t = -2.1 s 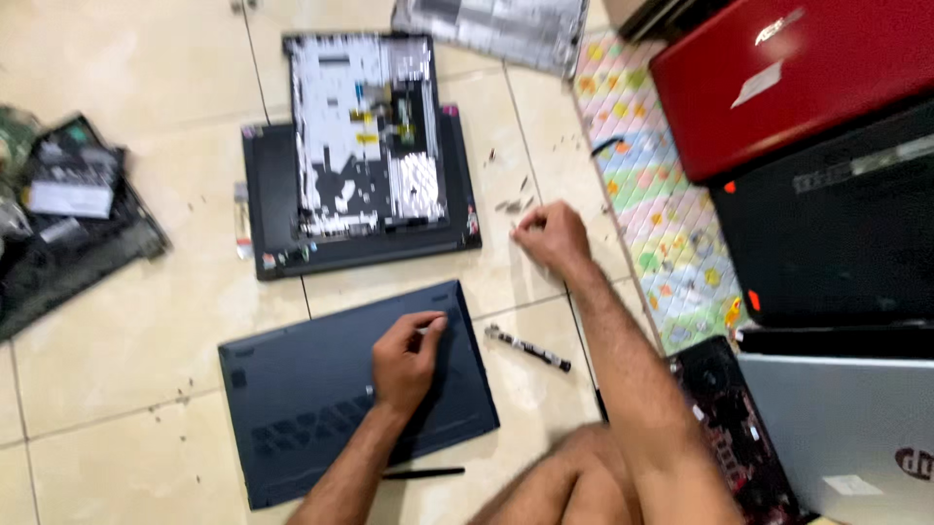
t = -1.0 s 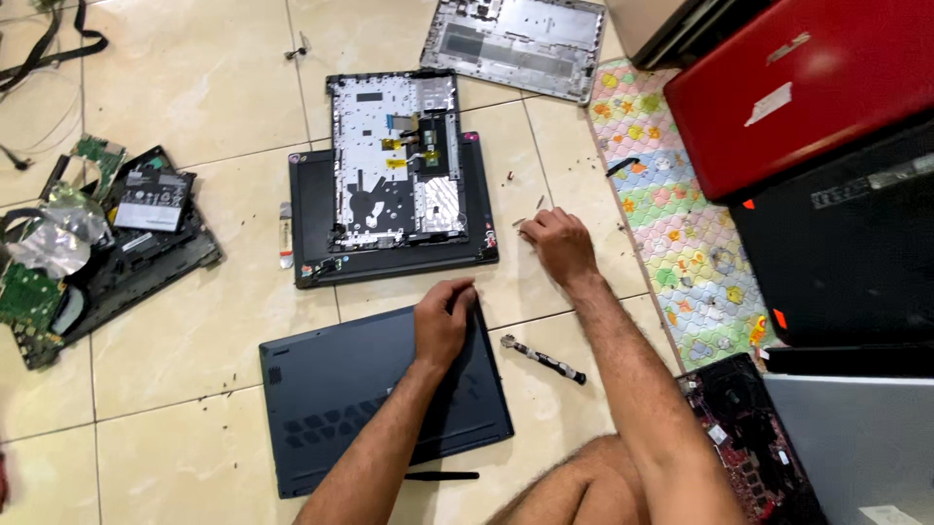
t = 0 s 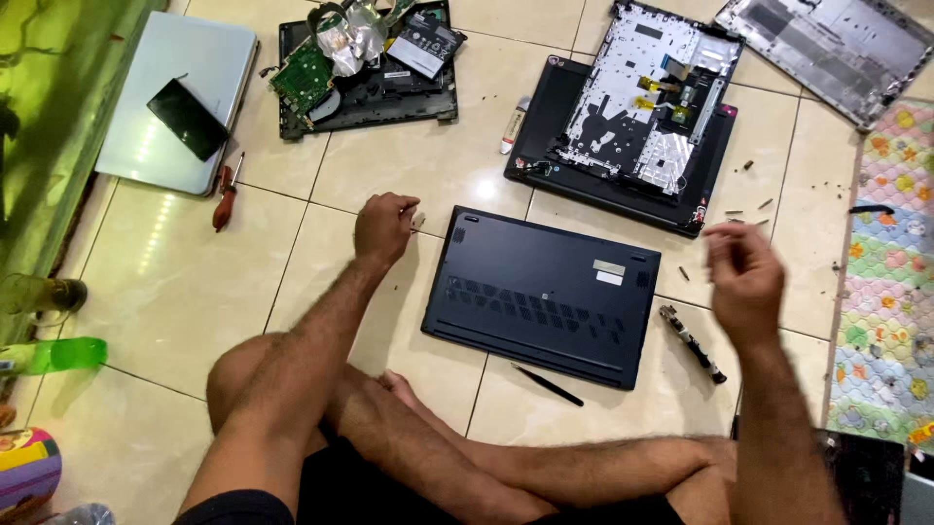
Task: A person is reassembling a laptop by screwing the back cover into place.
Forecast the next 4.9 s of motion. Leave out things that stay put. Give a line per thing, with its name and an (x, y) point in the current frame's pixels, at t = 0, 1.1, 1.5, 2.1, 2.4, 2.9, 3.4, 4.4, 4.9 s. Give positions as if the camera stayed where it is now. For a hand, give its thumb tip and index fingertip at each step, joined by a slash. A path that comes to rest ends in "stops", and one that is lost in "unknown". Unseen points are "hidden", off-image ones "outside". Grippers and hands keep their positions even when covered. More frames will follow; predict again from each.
small metal screwdriver bit: hidden hidden hidden (551, 332) (549, 336) (549, 340) (555, 346) stops
left hand: (413, 205)/(417, 198) (405, 227)/(402, 230) (510, 249)/(509, 253) (539, 340)/(540, 321) (540, 344)/(538, 317) (543, 341)/(549, 329) (540, 343)/(538, 301) (540, 352)/(541, 309) (540, 355)/(542, 311)
right hand: (720, 234)/(713, 233) (618, 311)/(608, 307) (613, 316)/(593, 296) (569, 334)/(564, 328) (570, 337)/(559, 335) (567, 345)/(556, 345) (575, 344)/(570, 340) (567, 345)/(562, 341) (563, 349)/(559, 343)

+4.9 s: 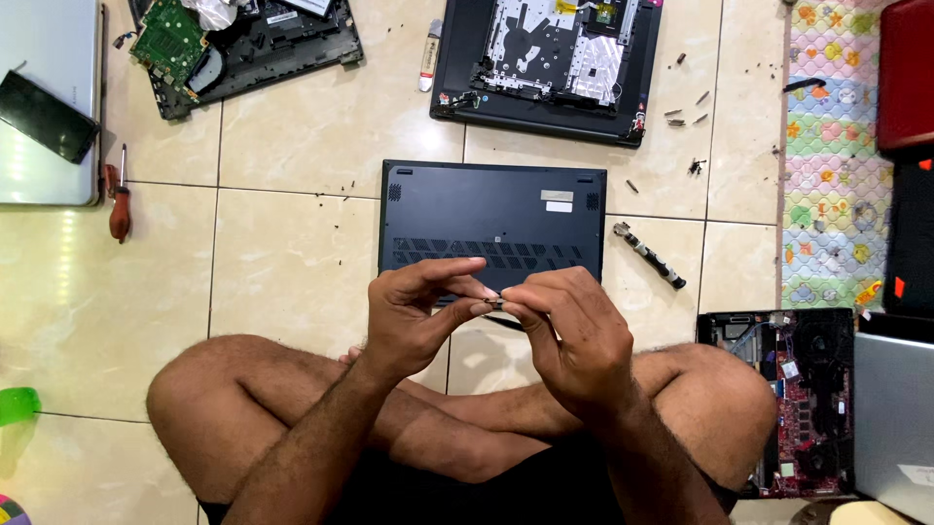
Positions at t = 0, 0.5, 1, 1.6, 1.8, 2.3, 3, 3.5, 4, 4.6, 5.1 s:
black and silver precision screwdriver: (649, 255) (649, 255) (649, 255) (649, 255) (649, 255) (649, 255) (573, 321) (479, 323) (491, 325) (507, 329) (650, 332)
left hand: (490, 306)/(482, 260) (495, 302)/(493, 267) (493, 296)/(498, 276) (451, 227)/(457, 226) (405, 200)/(419, 214) (338, 206)/(336, 204) (502, 280)/(506, 268) (462, 291)/(489, 279) (498, 309)/(510, 304) (499, 309)/(505, 271) (572, 297)/(567, 258)
right hand: (507, 297)/(502, 291) (513, 292)/(500, 294) (502, 289)/(520, 292) (677, 218)/(663, 212) (641, 216)/(649, 218) (634, 207)/(641, 204) (564, 307)/(564, 289) (518, 312)/(514, 293) (511, 314)/(522, 295) (509, 333)/(523, 283) (655, 325)/(657, 313)

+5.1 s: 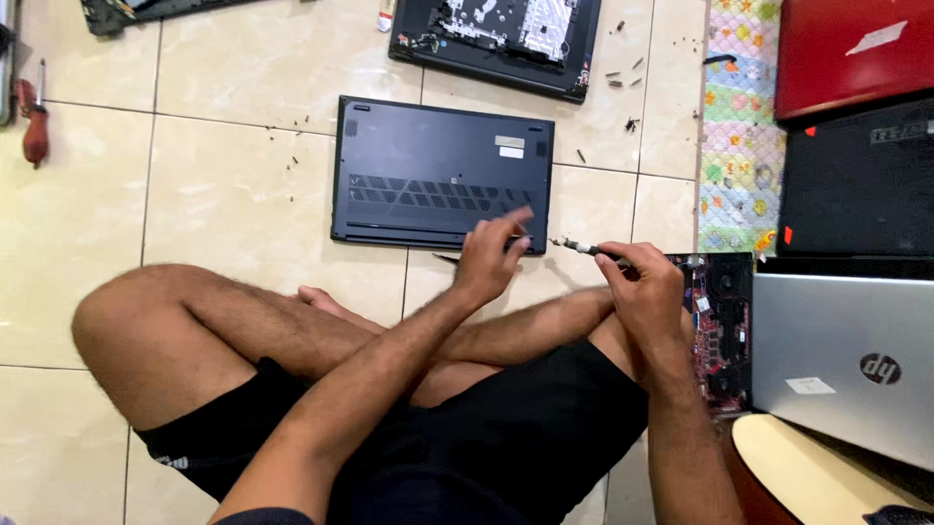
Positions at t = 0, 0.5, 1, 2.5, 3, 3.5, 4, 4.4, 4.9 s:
black and silver precision screwdriver: (593, 251) (586, 259) (575, 257) (564, 251) stops
left hand: (523, 235)/(520, 199) (530, 258)/(543, 246) (530, 262)/(543, 252) (528, 259)/(540, 242) (366, 164)/(375, 150) (295, 179)/(295, 170) (293, 167)/(289, 169) (300, 163)/(311, 161) (343, 229)/(330, 241)
right hand: (596, 256)/(598, 244) (587, 258)/(587, 253) (581, 261)/(580, 257) (558, 248)/(564, 239) (562, 263)/(558, 224) (568, 260)/(564, 226) (564, 259)/(564, 238) (558, 246)/(567, 241) (555, 243)/(565, 239)

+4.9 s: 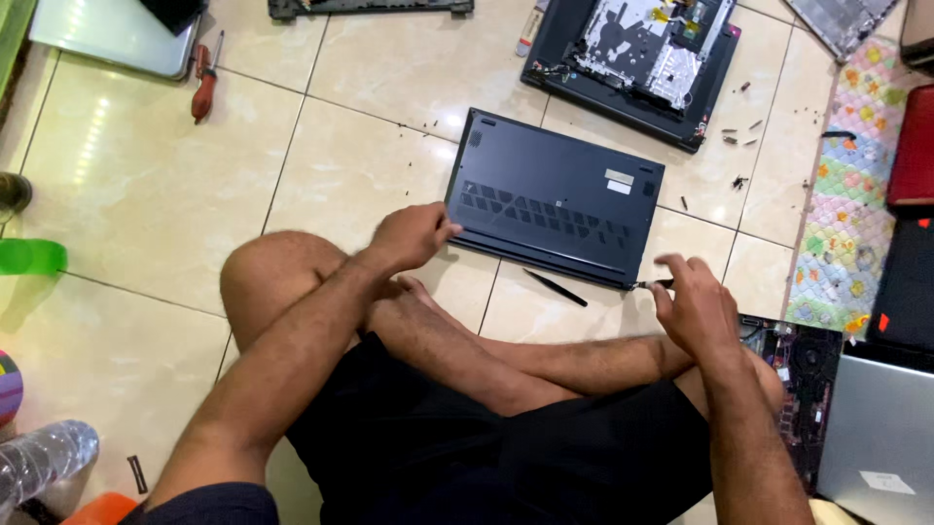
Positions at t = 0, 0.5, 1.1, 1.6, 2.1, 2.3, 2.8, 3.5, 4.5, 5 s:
black and silver precision screwdriver: (661, 284) (662, 286) (663, 282) (522, 219) (500, 219) (479, 233) (479, 230) (473, 222) (435, 229) (438, 231)
left hand: (459, 225)/(442, 233) (459, 237)/(465, 233) (464, 233)/(461, 230) (471, 227)/(472, 220) (458, 223)/(461, 221) (453, 228)/(451, 227) (444, 223)/(444, 224) (444, 227)/(444, 229) (427, 225)/(442, 227) (383, 187)/(396, 183)
right hand: (651, 278)/(661, 276) (656, 291)/(666, 286) (654, 284)/(654, 278) (533, 220)/(529, 209) (508, 214)/(505, 207) (479, 228)/(486, 225) (481, 223)/(480, 218) (473, 219)/(475, 214) (445, 234)/(443, 233) (444, 222)/(433, 210)

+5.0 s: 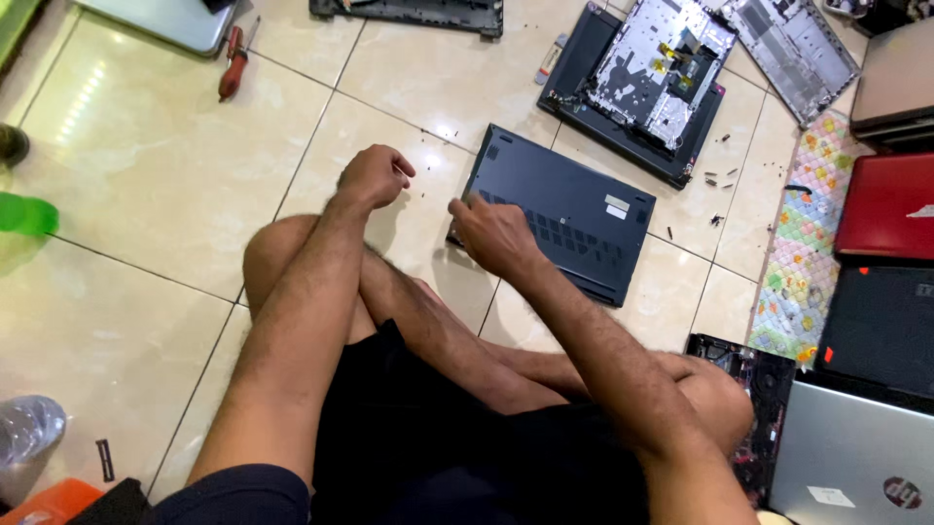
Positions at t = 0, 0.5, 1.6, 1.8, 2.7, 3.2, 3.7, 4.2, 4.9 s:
black and silver precision screwdriver: (457, 230) hidden hidden hidden hidden hidden hidden (500, 214) (610, 270)
left hand: (404, 185)/(415, 182) (414, 180)/(419, 174) (442, 149)/(442, 152) (438, 151)/(439, 154) (451, 146)/(449, 149) (458, 107)/(452, 104) (456, 92)/(466, 108) (491, 144)/(491, 146) (560, 249)/(560, 246)
right hand: (464, 222)/(454, 210) (464, 232)/(459, 218) (459, 238)/(450, 218) (456, 232)/(454, 217) (461, 233)/(453, 223) (467, 229)/(459, 224) (462, 234)/(453, 225) (511, 231)/(509, 223) (617, 268)/(618, 264)

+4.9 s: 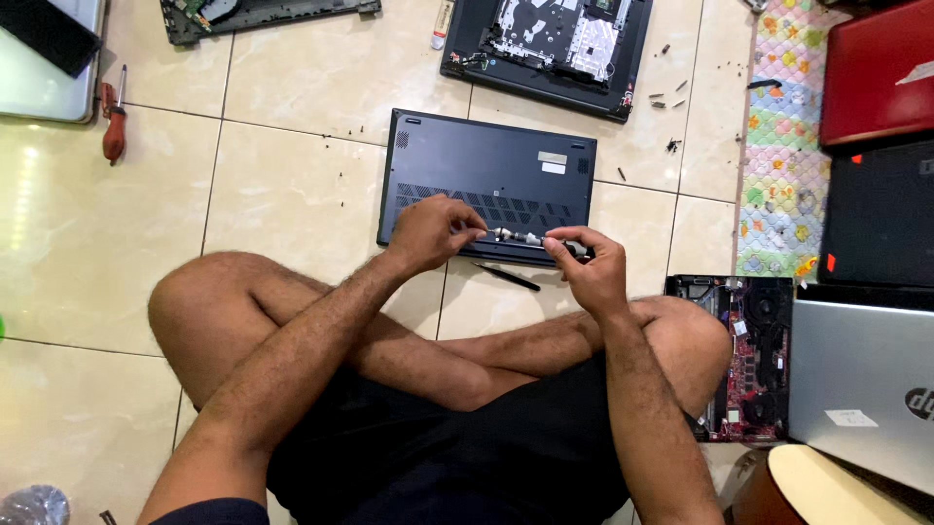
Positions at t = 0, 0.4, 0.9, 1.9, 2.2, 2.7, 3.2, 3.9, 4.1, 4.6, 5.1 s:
black and silver precision screwdriver: (540, 241) (546, 250) (530, 246) (393, 158) (388, 162) (388, 167) (389, 169) (386, 177) (387, 179) (391, 172) hidden
left hand: (481, 231)/(482, 228) (496, 243)/(493, 242) (487, 246)/(479, 246) (385, 177)/(393, 170) (384, 177)/(394, 170) (382, 180)/(393, 167) (392, 182)/(395, 172) (402, 186)/(394, 170) (404, 183)/(394, 167) (406, 186)/(391, 166) (388, 156)/(383, 152)
right hand: (547, 237)/(548, 232) (551, 245)/(553, 239) (538, 245)/(536, 240) (391, 142)/(395, 142) (387, 149)/(389, 149) (388, 160)/(392, 157) (395, 159)/(392, 145) (372, 161)/(376, 149) (392, 151)/(371, 134) (387, 154)/(364, 138) (379, 161)/(363, 134)

